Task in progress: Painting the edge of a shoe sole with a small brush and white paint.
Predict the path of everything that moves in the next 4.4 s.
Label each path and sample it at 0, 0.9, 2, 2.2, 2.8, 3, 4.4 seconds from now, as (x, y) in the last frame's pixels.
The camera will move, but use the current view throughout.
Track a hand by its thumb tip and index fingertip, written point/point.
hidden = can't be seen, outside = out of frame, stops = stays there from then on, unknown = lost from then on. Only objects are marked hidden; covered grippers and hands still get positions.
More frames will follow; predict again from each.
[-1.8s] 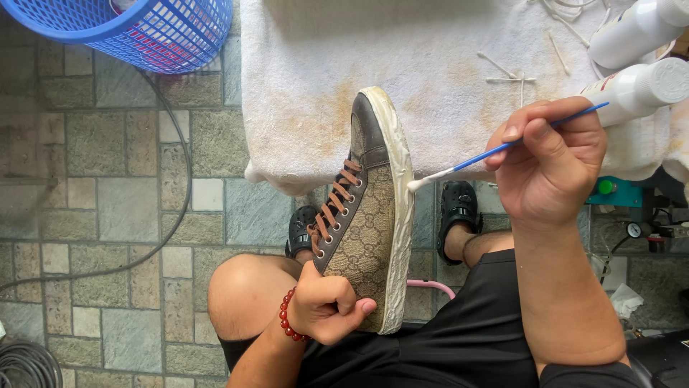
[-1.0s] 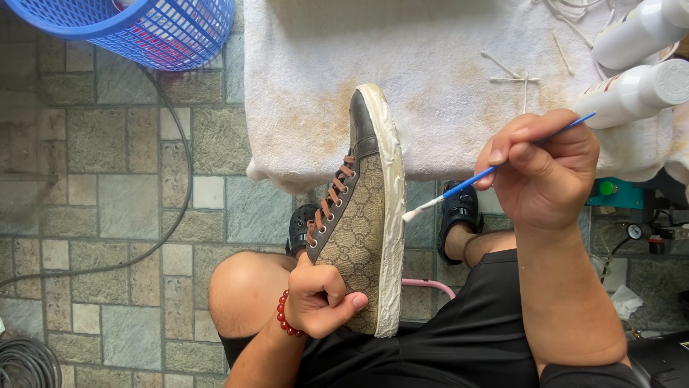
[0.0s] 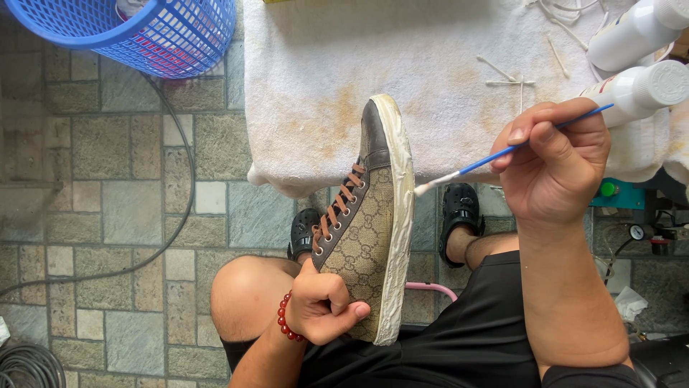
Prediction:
brown patterned sneaker with white sole: (370, 222) (379, 226) (322, 195) (286, 184) (273, 184) (280, 184) (365, 234)
small blue paintbrush: (512, 149) (520, 138) (486, 108) (430, 118) (429, 121) (431, 121) (516, 141)
left hand: (365, 306)/(326, 312) (371, 311)/(332, 316) (339, 277)/(314, 287) (330, 265)/(312, 280) (318, 251)/(323, 260) (324, 252)/(329, 263) (338, 314)/(356, 313)
right hand: (545, 128)/(541, 130) (558, 114)/(551, 115) (498, 89)/(500, 89) (429, 106)/(431, 104) (420, 109)/(426, 103) (424, 113)/(431, 105) (550, 129)/(547, 130)

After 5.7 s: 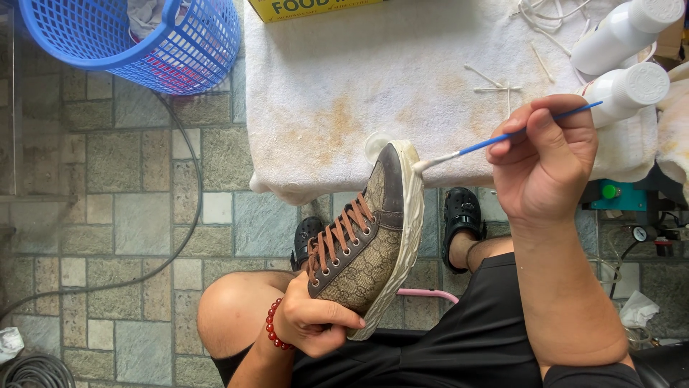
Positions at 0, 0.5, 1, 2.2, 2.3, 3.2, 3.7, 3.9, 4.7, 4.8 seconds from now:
small blue paintbrush: (507, 136) (506, 130) (501, 140) (505, 147) (505, 152) (498, 158) (497, 163) (497, 147) (496, 136) (497, 131)
left hand: (340, 320)/(359, 320) (340, 321)/(360, 323) (339, 325)/(357, 327) (341, 326)/(356, 326) (339, 325)/(356, 327) (331, 325)/(349, 326) (332, 325)/(350, 325) (332, 327)/(350, 326) (340, 331)/(357, 333) (340, 333)/(357, 335)
right hand: (543, 115)/(536, 114) (544, 107)/(535, 107) (541, 118)/(530, 113) (557, 131)/(538, 138) (552, 131)/(535, 136) (541, 138)/(528, 136) (538, 139)/(523, 138) (536, 126)/(524, 122) (534, 108)/(520, 108) (537, 102)/(523, 101)

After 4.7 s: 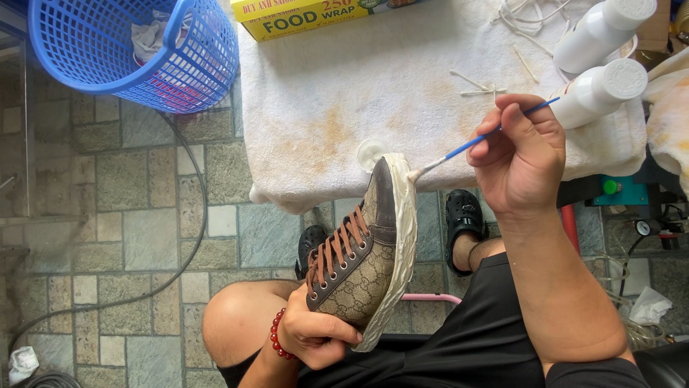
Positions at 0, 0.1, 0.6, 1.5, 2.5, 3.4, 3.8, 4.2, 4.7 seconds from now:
brown patterned sneaker with white sole: (367, 257) (368, 257) (317, 212) (242, 242) (233, 218) (251, 200) stops
small blue paintbrush: (484, 137) (485, 132) (490, 114) (467, 126) (467, 141) (462, 145) stops
left hand: (341, 335)/(356, 335) (341, 337)/(357, 338) (328, 307)/(337, 296) (234, 281)/(193, 267) (225, 243)/(210, 242) (241, 219)/(213, 217) (232, 228)/(215, 208) (232, 226)/(206, 230) (229, 224)/(206, 222)
right hand: (518, 109)/(505, 109) (521, 102)/(508, 103) (526, 91)/(516, 86) (495, 100)/(487, 95) (498, 111)/(489, 106) (488, 115)/(479, 116) (486, 117)/(477, 118) stops

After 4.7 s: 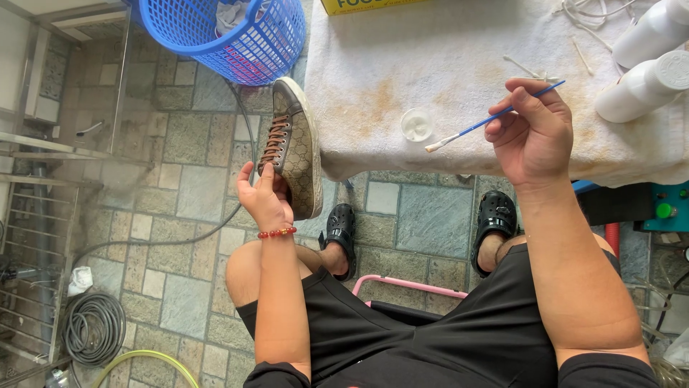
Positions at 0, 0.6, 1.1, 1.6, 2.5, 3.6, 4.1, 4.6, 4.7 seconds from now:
brown patterned sneaker with white sole: (293, 147) (292, 162) (310, 199) (333, 219) (371, 223) (393, 234) (398, 236) (395, 231) (393, 228)
small blue paintbrush: (495, 115) (502, 111) (440, 127) (438, 126) (502, 122) (502, 168) (507, 171) (488, 181) (487, 179)
left hand: (269, 166)/(250, 163) (259, 167)/(271, 158) (269, 198)/(269, 191) (298, 207)/(298, 203) (344, 208)/(346, 207) (365, 208)/(365, 205) stops
right hand: (523, 89)/(514, 89) (522, 92)/(515, 87) (435, 120)/(434, 115) (433, 115)/(432, 113) (533, 98)/(527, 101) (535, 145)/(519, 145) (543, 147)/(523, 149) (513, 170)/(495, 163) (512, 168)/(496, 161)

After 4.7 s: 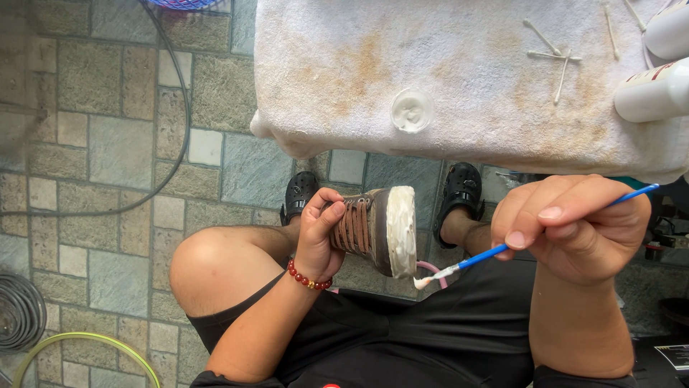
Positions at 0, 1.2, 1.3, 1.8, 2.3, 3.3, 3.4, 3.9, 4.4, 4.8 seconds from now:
brown patterned sneaker with white sole: (377, 228) (376, 227) (377, 227) (379, 229) (385, 232) (385, 234) (386, 234) (391, 237) (393, 250) (394, 253)
small blue paintbrush: (535, 236) (526, 215) (529, 213) (531, 208) (535, 207) (530, 202) (535, 199) (544, 191) (540, 190) (536, 188)
left hand: (338, 204)/(336, 199) (338, 205)/(337, 199) (338, 205)/(337, 199) (340, 206)/(339, 200) (343, 207)/(340, 203) (343, 208)/(343, 204) (345, 209)/(343, 204) (347, 211)/(345, 206) (351, 221)/(346, 213) (352, 223)/(348, 215)
right hand: (572, 227)/(551, 215) (556, 206)/(536, 191) (565, 201)/(541, 187) (572, 195)/(543, 184) (588, 188)/(554, 178) (572, 182)/(540, 176) (580, 180)/(548, 172) (593, 170)/(556, 168) (598, 153)/(559, 161) (585, 149)/(550, 168)

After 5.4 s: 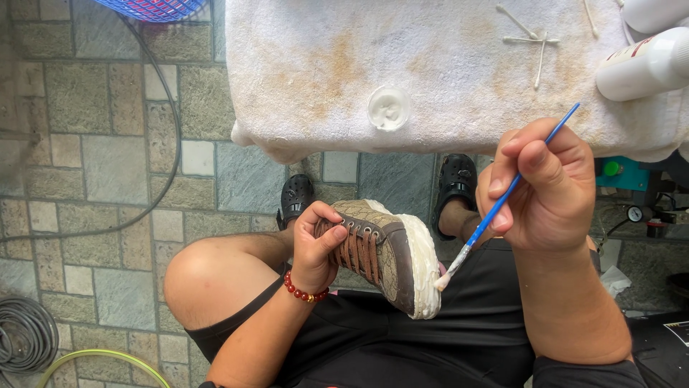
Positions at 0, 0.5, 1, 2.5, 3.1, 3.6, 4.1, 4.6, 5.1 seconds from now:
brown patterned sneaker with white sole: (385, 253) (384, 251) (345, 235) (321, 221) (325, 225) (327, 229) stops
small blue paintbrush: (508, 194) (552, 130) (419, 95) (438, 184) (441, 188) (444, 192) (445, 191) (444, 181) (455, 182)
left hand: (340, 228)/(335, 219) (338, 229)/(331, 220) (302, 227)/(294, 223) (274, 225)/(264, 219) (278, 231)/(267, 223) (281, 236)/(270, 227) (286, 239)/(274, 230) stops
right hand: (550, 147)/(515, 162) (600, 109)/(559, 123) (414, 80)/(417, 76) (471, 137)/(446, 144) (474, 147)/(447, 154) (476, 147)/(449, 154) (476, 145)/(449, 152) (474, 140)/(450, 149) (493, 145)/(463, 144)

